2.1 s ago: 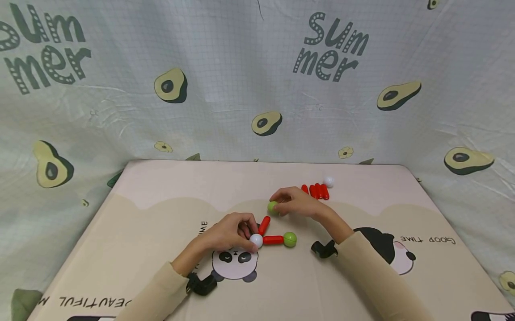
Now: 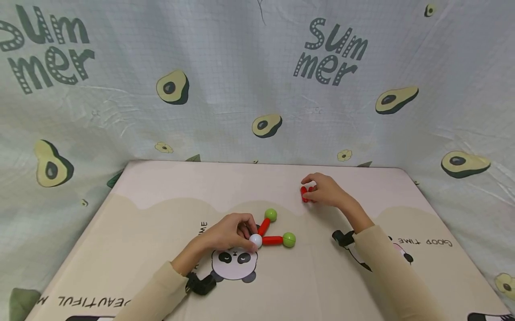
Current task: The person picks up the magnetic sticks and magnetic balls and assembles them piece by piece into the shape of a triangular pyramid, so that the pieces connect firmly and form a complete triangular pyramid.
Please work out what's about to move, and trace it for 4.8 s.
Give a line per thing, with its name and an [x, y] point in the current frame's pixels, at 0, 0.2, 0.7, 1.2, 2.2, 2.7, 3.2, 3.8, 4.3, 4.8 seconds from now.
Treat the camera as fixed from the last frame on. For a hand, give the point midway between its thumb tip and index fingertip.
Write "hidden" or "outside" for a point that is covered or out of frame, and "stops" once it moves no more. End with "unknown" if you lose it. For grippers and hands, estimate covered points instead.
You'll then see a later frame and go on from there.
red magnetic stick: [304, 194] [305, 194] [304, 194] [304, 195] [291, 211] [285, 222] [283, 224] [280, 227] stops
right hand: [299, 191] [298, 193] [298, 195] [298, 196] [285, 208] [279, 218] [277, 219] stops

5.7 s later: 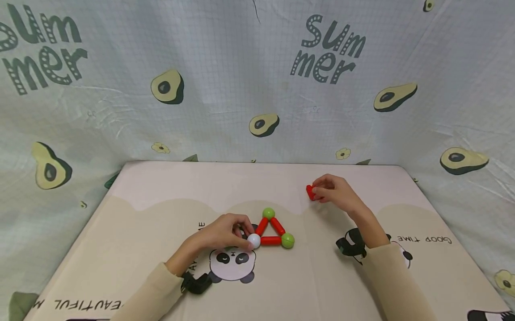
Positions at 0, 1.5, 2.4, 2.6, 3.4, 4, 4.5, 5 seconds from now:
red magnetic stick: [311, 192] [303, 192] [300, 193] [299, 193] [284, 196] [272, 208] [271, 211] [270, 213]
right hand: [309, 188] [300, 193] [297, 193] [296, 193] [279, 196] [267, 209] [265, 211] [264, 213]

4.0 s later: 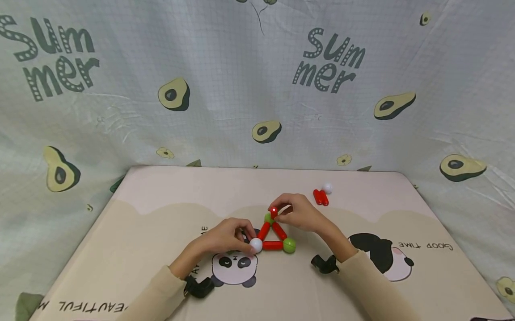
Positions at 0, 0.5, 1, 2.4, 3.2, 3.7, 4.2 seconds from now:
red magnetic stick: [317, 197] [317, 197] [317, 197] hidden [318, 197] [311, 204] [310, 206]
right hand: [269, 214] [267, 216] [266, 218] [303, 192] [314, 195] [310, 202] [308, 206]

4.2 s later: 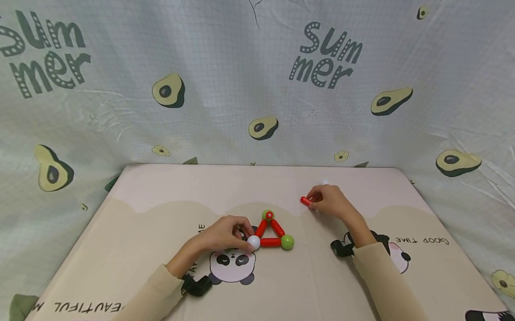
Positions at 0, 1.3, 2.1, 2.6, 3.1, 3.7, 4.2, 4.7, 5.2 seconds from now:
red magnetic stick: [307, 202] [290, 216] [282, 227] stops
right hand: [305, 203] [285, 215] [278, 228] [277, 229] [276, 231] [276, 232] [294, 205] [317, 190] [315, 199]

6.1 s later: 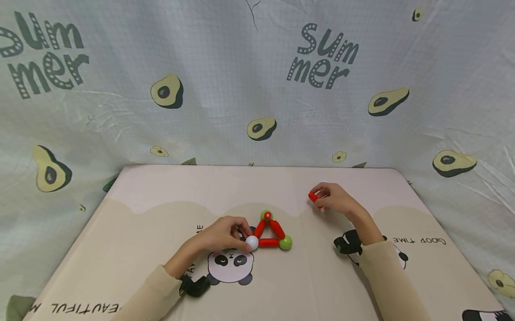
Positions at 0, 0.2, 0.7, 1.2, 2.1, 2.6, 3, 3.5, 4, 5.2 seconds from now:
red magnetic stick: [315, 201] [314, 198] [310, 195] [302, 196] [288, 201] [280, 207] [268, 216] [263, 227] [258, 230] [259, 228]
right hand: [309, 198] [308, 196] [304, 193] [298, 194] [283, 198] [276, 204] [266, 215] [262, 228] [257, 229] [261, 224]

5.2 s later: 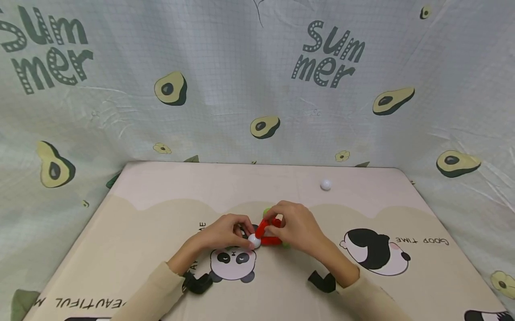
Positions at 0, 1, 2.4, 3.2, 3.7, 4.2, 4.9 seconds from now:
white magnetic ball: [325, 185] hidden [325, 184] [319, 182] [300, 184] [283, 196] [273, 210]
right hand: [263, 224] [314, 180] [319, 182] [312, 181] [293, 185] [277, 196] [267, 212]

